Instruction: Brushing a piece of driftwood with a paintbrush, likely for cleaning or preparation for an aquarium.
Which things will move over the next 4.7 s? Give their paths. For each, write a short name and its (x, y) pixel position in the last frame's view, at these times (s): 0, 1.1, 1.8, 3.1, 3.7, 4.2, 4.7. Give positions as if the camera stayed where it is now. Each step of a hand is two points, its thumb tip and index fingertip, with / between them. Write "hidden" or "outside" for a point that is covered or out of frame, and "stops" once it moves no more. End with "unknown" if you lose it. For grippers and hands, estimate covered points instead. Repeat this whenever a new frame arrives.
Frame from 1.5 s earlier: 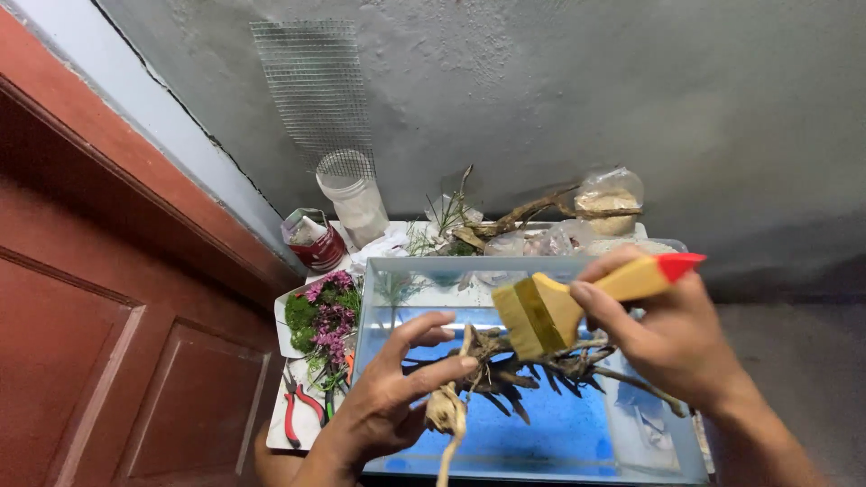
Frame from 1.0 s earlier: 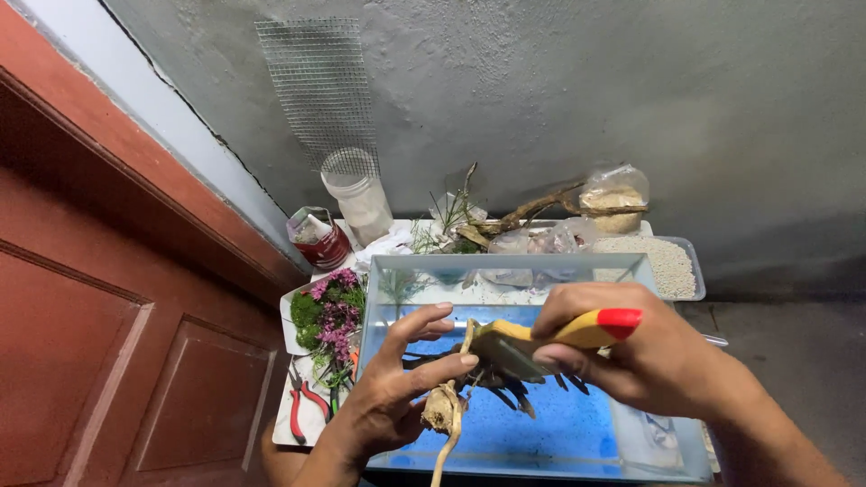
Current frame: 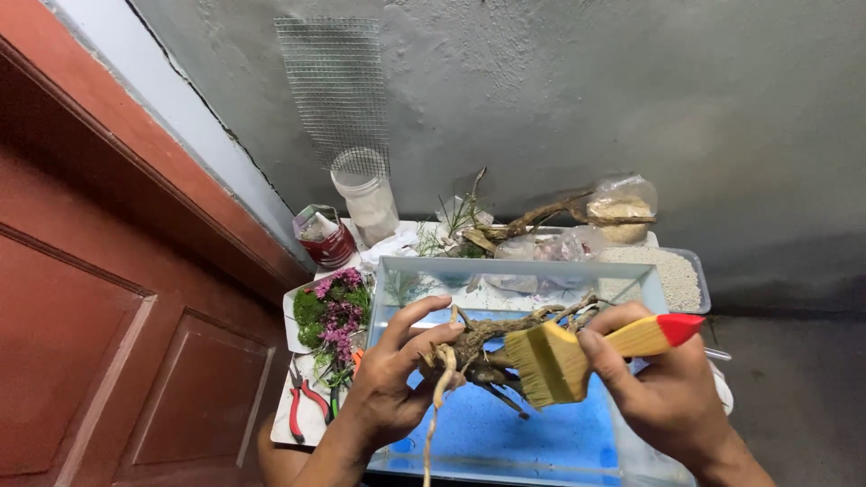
branching driftwood root: (480, 346) (467, 367) (464, 366) (457, 369) (470, 366) (469, 369) (493, 370)
wooden paintbrush with red tip: (595, 349) (555, 339) (580, 337) (491, 372) (598, 293) (571, 298) (618, 300)
left hand: (462, 377)/(461, 330) (454, 362)/(454, 307) (458, 353)/(453, 313) (457, 356)/(456, 317) (457, 355)/(460, 317) (452, 356)/(461, 310) (454, 382)/(478, 341)
right hand: (588, 337)/(589, 345) (544, 352)/(556, 322) (580, 338)/(602, 337) (470, 403)/(493, 389) (623, 296)/(602, 285) (589, 302)/(567, 291) (610, 292)/(614, 308)

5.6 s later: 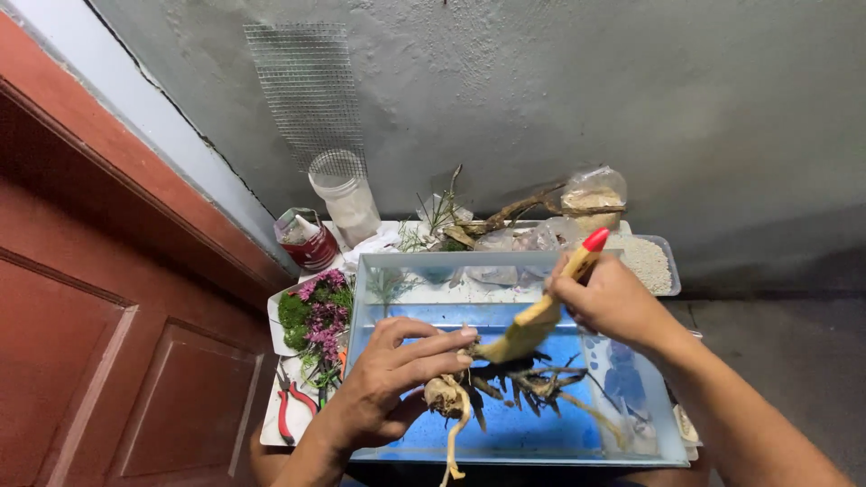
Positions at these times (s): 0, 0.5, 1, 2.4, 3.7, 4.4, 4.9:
branching driftwood root: (484, 375) (467, 358) (456, 348) (447, 340) (445, 328) (445, 328) (437, 330)
wooden paintbrush with red tip: (548, 306) (580, 276) (535, 272) (500, 309) (607, 262) (547, 269) (515, 336)
left hand: (441, 387)/(468, 359) (442, 399)/(468, 395) (446, 401)/(455, 397) (422, 388)/(438, 381) (403, 387)/(413, 369) (407, 390)/(418, 378) (408, 390)/(424, 375)
right hand: (552, 284)/(552, 294) (581, 258)/(592, 277) (531, 258)/(542, 270) (502, 299)/(516, 306) (620, 234)/(619, 254) (539, 255)/(554, 274) (503, 335)/(512, 346)

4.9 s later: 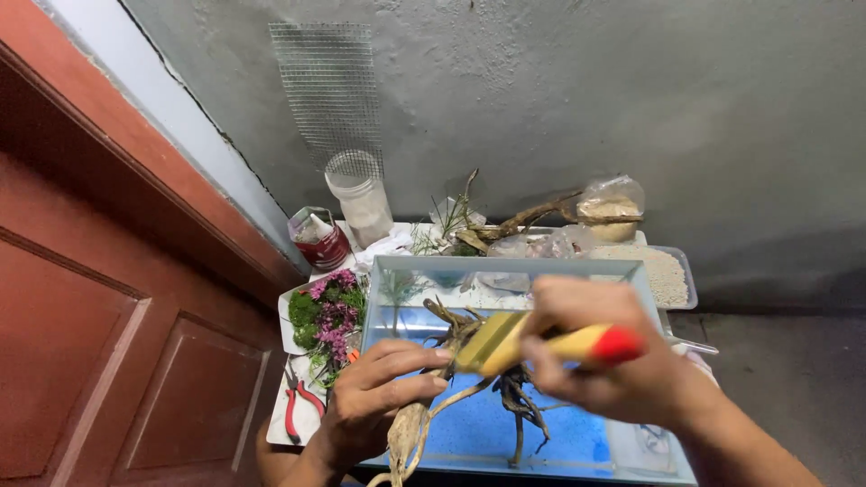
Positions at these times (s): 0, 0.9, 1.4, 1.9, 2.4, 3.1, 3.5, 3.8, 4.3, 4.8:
branching driftwood root: (457, 335) (458, 339) (465, 341) (461, 346) (449, 352) (466, 350) (476, 351) (476, 349) (475, 346) (469, 338)
wooden paintbrush with red tip: (539, 345) (571, 286) (570, 282) (542, 282) (540, 335) (555, 281) (577, 257) (576, 258) (579, 287) (608, 288)
left hand: (427, 395)/(443, 380) (427, 390)/(433, 375) (428, 401)/(440, 386) (423, 404)/(438, 389) (422, 402)/(440, 390) (423, 407)/(442, 395) (430, 410)/(446, 403) (429, 410)/(448, 403) (422, 407)/(439, 401) (417, 395)/(431, 384)
right hand: (526, 343)/(535, 355) (579, 262)/(590, 279) (573, 258)/(584, 280) (539, 259)/(555, 276) (522, 328)/(540, 340) (557, 259)/(570, 275) (575, 228)/(594, 250) (574, 233)/(584, 254) (576, 266)/(585, 280) (624, 264)/(627, 280)

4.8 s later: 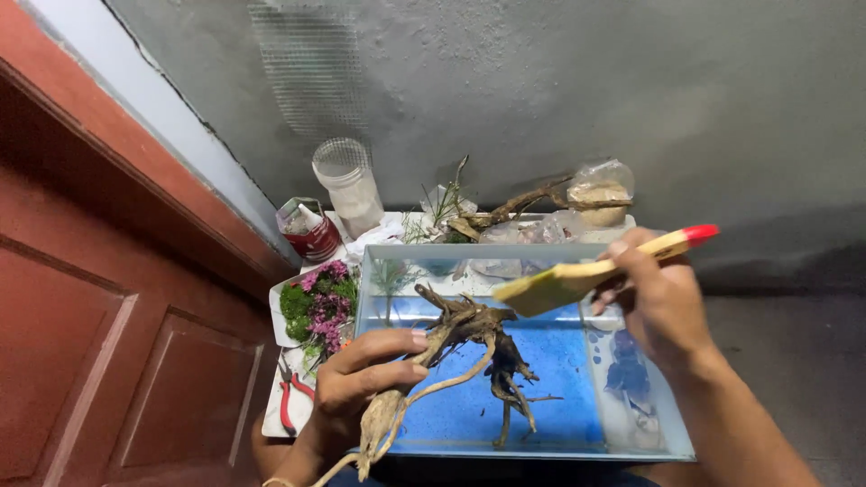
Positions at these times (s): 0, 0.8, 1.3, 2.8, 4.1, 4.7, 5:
branching driftwood root: (460, 325) (437, 303) (435, 298) (427, 296) (421, 261) (430, 251) (430, 246)
wooden paintbrush with red tip: (598, 272) (618, 308) (627, 332) (564, 381) (682, 313) (460, 334) (416, 318)
left hand: (409, 383)/(423, 372) (368, 366)/(376, 344) (379, 354)/(379, 337) (387, 341)/(383, 326) (348, 285)/(335, 270) (358, 271)/(339, 253) (364, 278)/(348, 261)
right hand: (614, 248)/(616, 263) (615, 287)/(621, 309) (628, 323)/(635, 342) (583, 406)/(564, 401) (688, 303)/(682, 306) (459, 340)/(460, 331) (424, 319)/(421, 315)

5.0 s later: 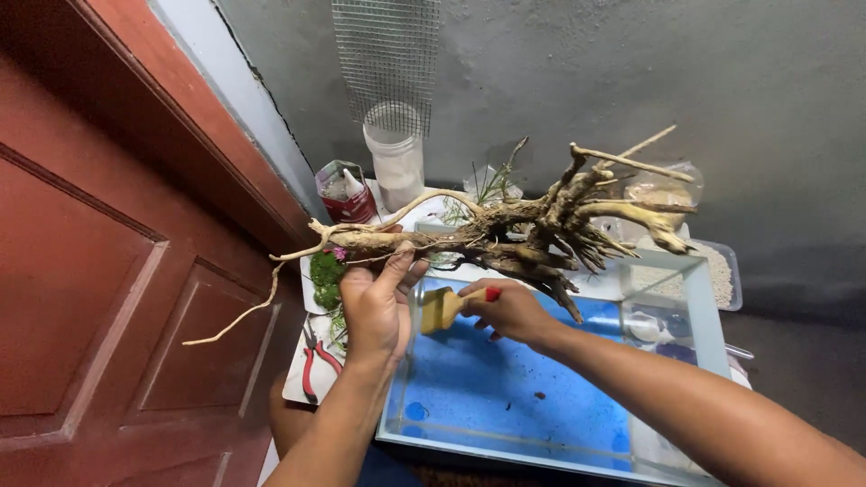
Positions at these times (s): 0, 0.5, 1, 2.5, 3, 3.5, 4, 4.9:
wooden paintbrush with red tip: (456, 303) (523, 294) (573, 304) (465, 352) (542, 397) (573, 324) hidden hidden
left hand: (411, 256)/(395, 236) (411, 254)/(389, 229) (415, 253)/(394, 228) (401, 250)/(379, 229) (416, 251)/(394, 228) stops
right hand: (466, 306)/(461, 301) (532, 304)/(531, 302) (576, 315)/(589, 343) (478, 354)/(467, 347) (559, 392)/(554, 394) (574, 323)/(596, 331) (588, 309)/(602, 311) (612, 330)/(632, 338)

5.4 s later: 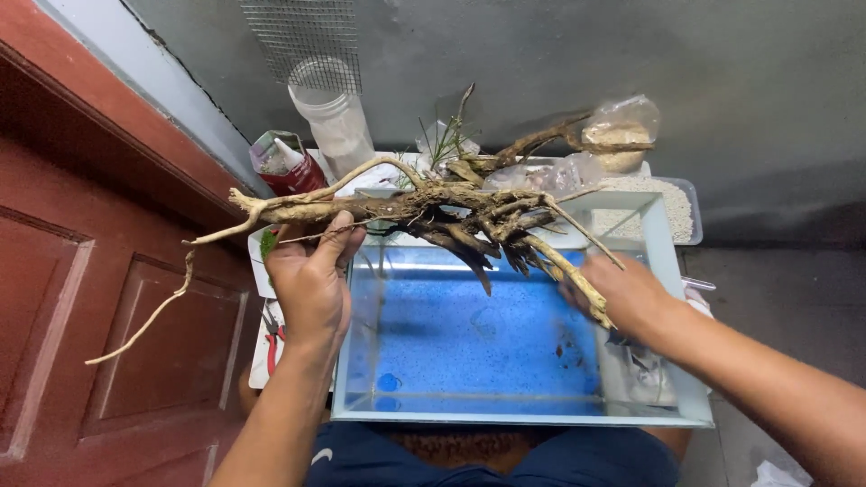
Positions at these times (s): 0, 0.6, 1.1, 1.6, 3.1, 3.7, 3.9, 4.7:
wooden paintbrush with red tip: hidden (564, 316) hidden hidden (572, 325) (573, 323) (581, 345) (579, 306)
left hand: (348, 215)/(324, 199) (349, 215)/(325, 195) (350, 217)/(326, 197) (352, 216)/(325, 196) (355, 217)/(331, 199) (357, 214)/(331, 194) (357, 213)/(330, 194) (363, 220)/(348, 206)
right hand: (570, 294)/(589, 308) (567, 331)/(592, 331) (578, 287)/(592, 296) (573, 301)/(595, 316) (597, 341)/(609, 338) (588, 346)/(606, 343) (588, 355)/(616, 355) (588, 308)/(591, 309)

